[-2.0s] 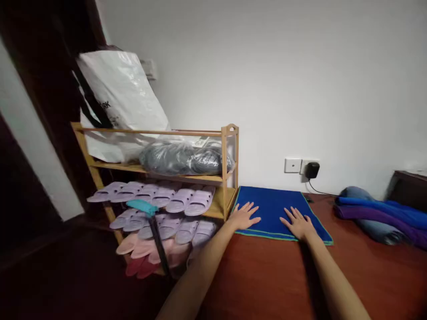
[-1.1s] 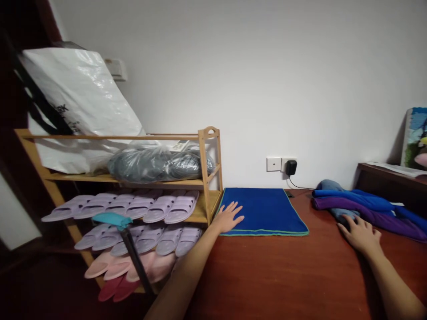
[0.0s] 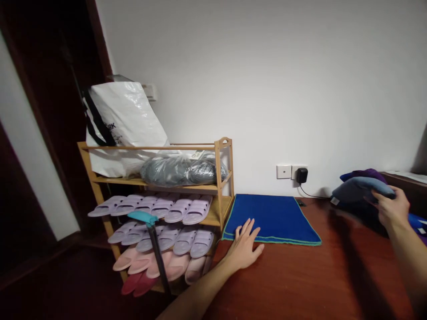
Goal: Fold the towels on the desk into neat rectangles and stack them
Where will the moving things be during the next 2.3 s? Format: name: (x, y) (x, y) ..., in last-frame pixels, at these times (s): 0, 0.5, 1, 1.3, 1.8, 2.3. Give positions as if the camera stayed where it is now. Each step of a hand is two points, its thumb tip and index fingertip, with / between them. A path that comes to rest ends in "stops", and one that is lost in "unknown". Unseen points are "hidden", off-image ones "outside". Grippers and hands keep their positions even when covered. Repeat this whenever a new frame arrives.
gray-blue towel: (360, 191) (364, 239) outside outside outside outside
left hand: (262, 247)/(262, 229) (258, 243)/(259, 234) outside outside outside/(254, 291) outside
right hand: (372, 186)/(384, 183) (374, 246)/(373, 226) outside outside outside outside

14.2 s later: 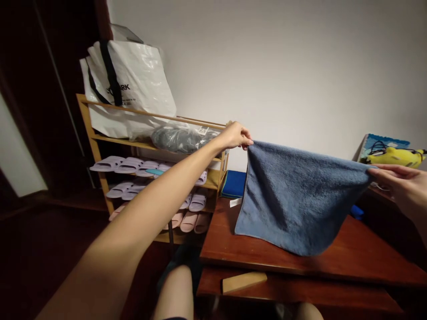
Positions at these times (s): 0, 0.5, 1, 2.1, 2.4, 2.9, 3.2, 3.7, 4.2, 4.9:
gray-blue towel: (297, 196) (291, 195) (280, 260) (253, 231) (251, 233) (257, 232) (256, 230) (253, 234) (253, 231) (257, 262)
blue green-edged towel stack: (234, 184) (234, 184) (234, 184) (234, 184) (234, 184) (234, 184) (234, 184) (234, 184) (253, 183) (257, 211)
left hand: (252, 144)/(252, 145) (237, 146)/(230, 147) (216, 185)/(213, 183) (234, 186)/(234, 182) (248, 201)/(248, 193) (249, 215)/(251, 203) (236, 246)/(241, 227) (243, 191)/(241, 183) (241, 201)/(238, 193) (238, 240)/(237, 225)

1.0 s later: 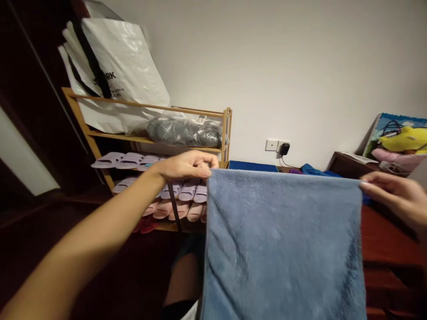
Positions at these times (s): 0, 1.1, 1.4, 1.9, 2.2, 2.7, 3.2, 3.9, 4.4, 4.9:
gray-blue towel: (286, 253) (257, 219) (255, 221) (260, 220) (259, 219) (257, 223) (257, 219) (262, 249) (264, 248) (278, 223)
blue green-edged towel stack: (254, 167) (254, 167) (254, 167) (254, 167) (254, 167) (254, 167) (256, 171) (260, 200) (214, 217) (214, 217)
left hand: (213, 177)/(210, 174) (236, 176)/(235, 172) (250, 191)/(251, 182) (252, 205)/(253, 192) (240, 235)/(245, 216) (245, 181)/(243, 173) (244, 190)/(240, 183) (242, 229)/(240, 214) (229, 218)/(227, 216) (226, 176)/(222, 176)

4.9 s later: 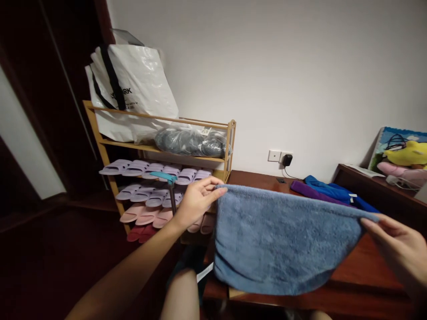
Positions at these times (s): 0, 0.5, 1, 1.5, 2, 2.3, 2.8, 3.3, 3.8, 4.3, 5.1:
gray-blue towel: (280, 240) (287, 217) (271, 214) (267, 209) (258, 211) (255, 217) (254, 209) (257, 215) (258, 211) (255, 190) (255, 187)
blue green-edged towel stack: (215, 229) (215, 229) (215, 229) (215, 229) (215, 229) (215, 229) (215, 229) (215, 229) (295, 217) (285, 195) (282, 192)
left hand: (229, 190)/(224, 188) (235, 150)/(229, 151) (238, 158)/(234, 159) (239, 153)/(231, 158) (239, 169)/(237, 169) (243, 181)/(241, 176) (249, 219)/(252, 204) (240, 246)/(246, 225) (245, 235)/(248, 218) (243, 205)/(246, 195) (242, 199)/(245, 190)
right hand: (360, 223)/(357, 216) (367, 178)/(361, 180) (316, 171)/(319, 177) (306, 165)/(309, 174) (284, 176)/(284, 181) (277, 185)/(278, 186) (273, 219)/(270, 208) (296, 246)/(293, 227) (271, 235)/(269, 219) (263, 205)/(264, 197) (292, 202)/(293, 198)

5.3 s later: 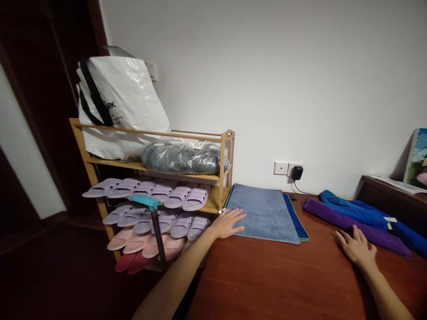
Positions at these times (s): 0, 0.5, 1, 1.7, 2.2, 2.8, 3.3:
purple towel: (355, 227) (357, 233) (380, 276) outside outside outside hidden
left hand: (244, 229)/(247, 216) (244, 229)/(248, 214) (254, 248)/(262, 232) (277, 312)/(284, 285) outside/(277, 311) outside/(293, 319) outside
right hand: (335, 233)/(338, 230) (337, 236)/(343, 239) (351, 262)/(358, 254) (359, 265)/(360, 274) (323, 308)/(315, 296) outside/(302, 305) outside/(321, 292)

